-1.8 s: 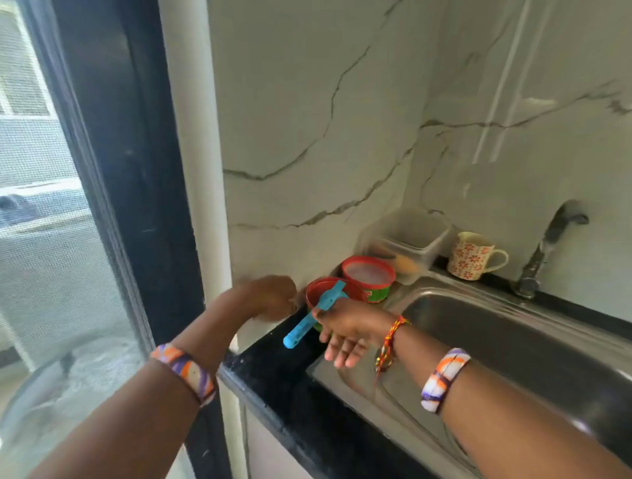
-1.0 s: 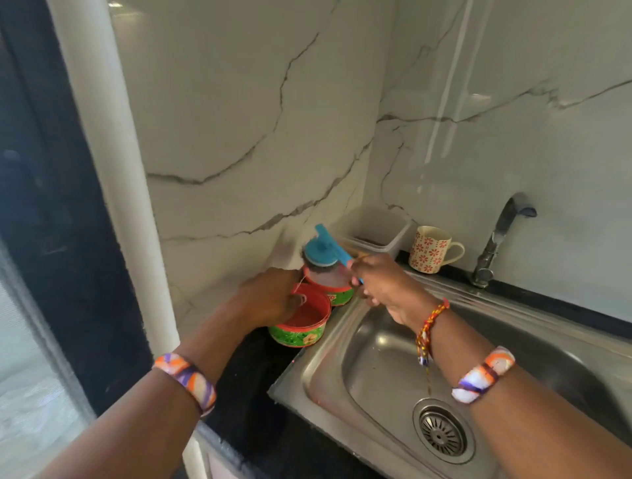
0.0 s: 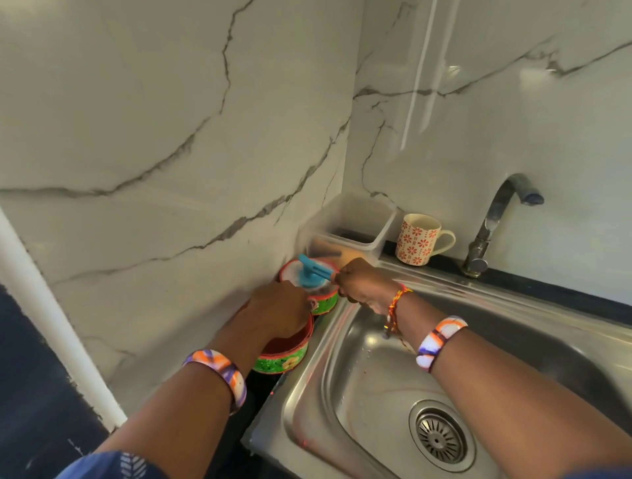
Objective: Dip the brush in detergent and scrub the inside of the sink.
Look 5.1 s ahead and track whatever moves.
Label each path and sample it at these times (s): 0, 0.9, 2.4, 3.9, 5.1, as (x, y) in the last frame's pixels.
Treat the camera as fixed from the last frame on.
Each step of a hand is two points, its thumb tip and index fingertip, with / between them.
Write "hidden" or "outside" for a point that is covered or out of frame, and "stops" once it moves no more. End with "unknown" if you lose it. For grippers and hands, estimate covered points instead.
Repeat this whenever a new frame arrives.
blue dish brush: (318, 271) (429, 336) (363, 414) (381, 365) (368, 440)
left hand: (311, 298)/(297, 298) (381, 337)/(372, 319) (349, 323)/(355, 297) (348, 325)/(350, 305) (349, 326)/(352, 302)
right hand: (332, 275)/(333, 282) (444, 346)/(440, 357) (380, 417)/(360, 405) (395, 361)/(385, 354) (392, 419)/(375, 410)

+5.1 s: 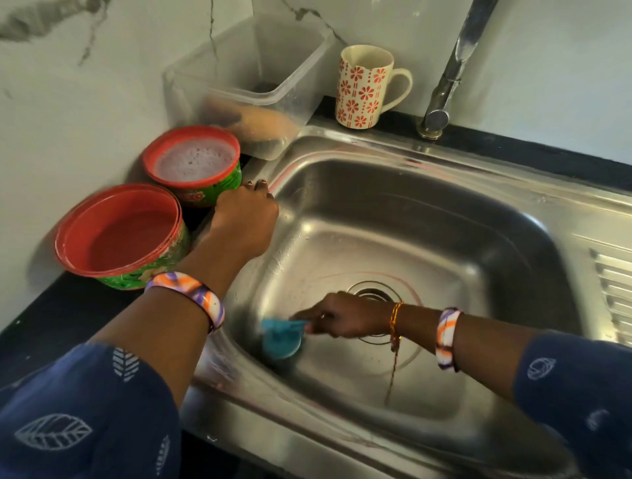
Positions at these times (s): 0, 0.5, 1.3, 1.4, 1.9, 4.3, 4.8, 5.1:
blue dish brush: (289, 330) (324, 265) (323, 290) (358, 245) (343, 267) hidden hidden hidden
right hand: (315, 309)/(301, 301) (341, 272)/(327, 261) (337, 292)/(323, 279) (365, 254)/(357, 242) (352, 272)/(345, 260) unknown

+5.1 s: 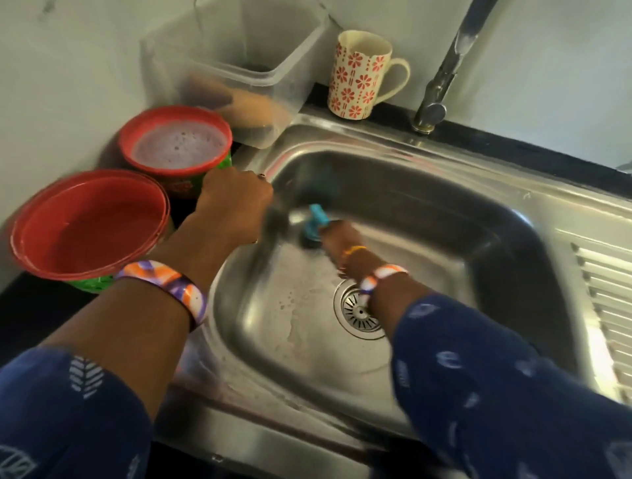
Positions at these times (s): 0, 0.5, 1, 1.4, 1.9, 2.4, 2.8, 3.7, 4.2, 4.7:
blue dish brush: hidden (375, 233) (421, 319) (418, 311) (431, 330) (428, 291) (430, 298) (427, 331) (449, 349) (421, 353)
left hand: (252, 217)/(261, 187) (262, 193)/(270, 180) (265, 188)/(272, 178) (270, 201)/(275, 193) (267, 194)/(272, 189) (270, 196)/(278, 192) (269, 198)/(275, 192) (271, 201)/(274, 191) (267, 198)/(266, 189) (249, 211)/(258, 185)

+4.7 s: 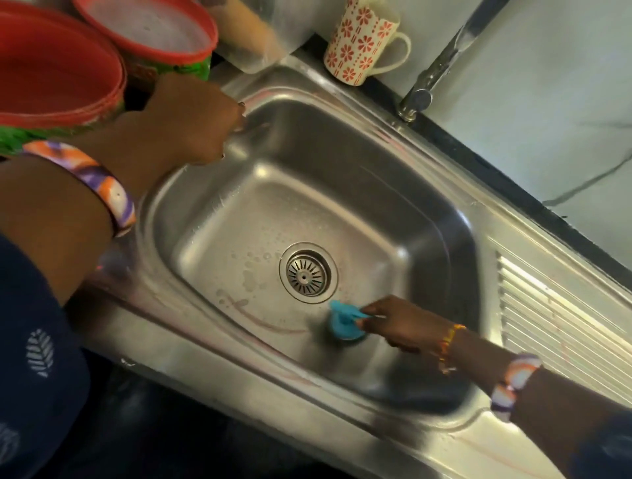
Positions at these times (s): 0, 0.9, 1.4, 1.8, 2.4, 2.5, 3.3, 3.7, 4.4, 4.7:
blue dish brush: (354, 317) (334, 322) outside outside outside (280, 12) (352, 348) (247, 273) (273, 316) (225, 274)
left hand: (215, 135)/(231, 111) (220, 141)/(232, 123) (166, 81)/(137, 46) (164, 91)/(133, 57) (154, 96)/(130, 43) (158, 95)/(144, 40) (166, 206)/(175, 139) (163, 205)/(181, 133) (160, 199)/(182, 131) (159, 192)/(182, 131)
right hand: (345, 318)/(341, 323) (340, 320)/(335, 328) (223, 3)/outside outside/(188, 10) outside (323, 45)/(311, 47) (373, 326)/(351, 329) (270, 273)/(256, 268) (308, 305)/(286, 309) (251, 269)/(239, 264)

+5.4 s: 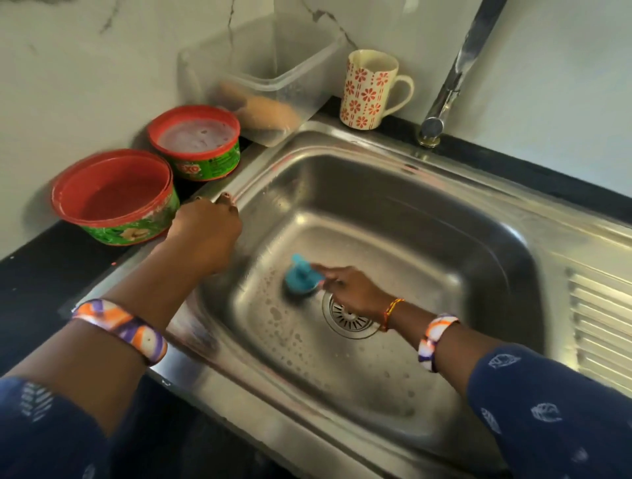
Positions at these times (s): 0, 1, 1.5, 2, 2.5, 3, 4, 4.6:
blue dish brush: (309, 275) (314, 356) (332, 227) (409, 391) (339, 298) (359, 291) (322, 328) (435, 322)
left hand: (213, 241)/(229, 195) (214, 215)/(223, 201) (228, 198)/(243, 194) (233, 205)/(244, 206) (234, 199)/(247, 194) (237, 197)/(249, 192) (244, 199)/(257, 196) (237, 202)/(251, 199)
right hand: (315, 292)/(299, 274) (347, 359)/(320, 350) (342, 237)/(338, 225) (431, 380)/(425, 387) (352, 311)/(343, 289) (366, 300)/(361, 292) (323, 325)/(313, 307) (435, 338)/(439, 341)

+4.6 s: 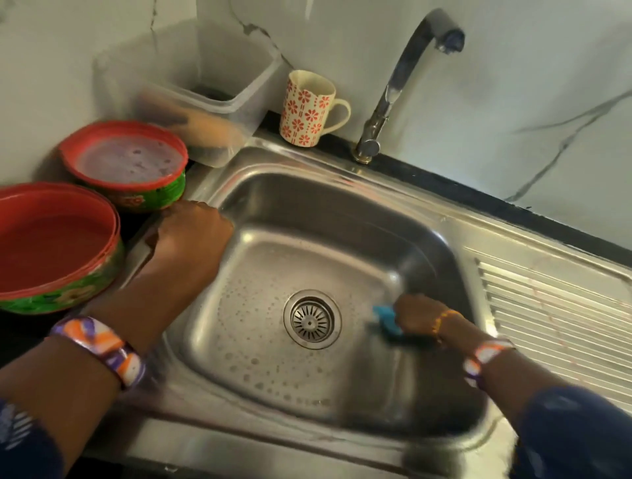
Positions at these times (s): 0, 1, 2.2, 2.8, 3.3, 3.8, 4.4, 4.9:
blue dish brush: (389, 318) (356, 259) (393, 377) (294, 286) (377, 286) (220, 343) (391, 312) (261, 239)
left hand: (196, 235)/(207, 228) (191, 239)/(197, 232) (198, 247)/(209, 242) (197, 240)/(208, 237) (188, 245)/(199, 238) (191, 253)/(193, 236) (200, 245)/(200, 228) (200, 244)/(200, 230)
right hand: (392, 332)/(394, 334) (374, 268)/(376, 263) (390, 364)/(389, 359) (292, 294)/(286, 279) (374, 289)/(380, 286) (234, 327)/(232, 336) (392, 323)/(386, 321) (258, 239)/(259, 236)

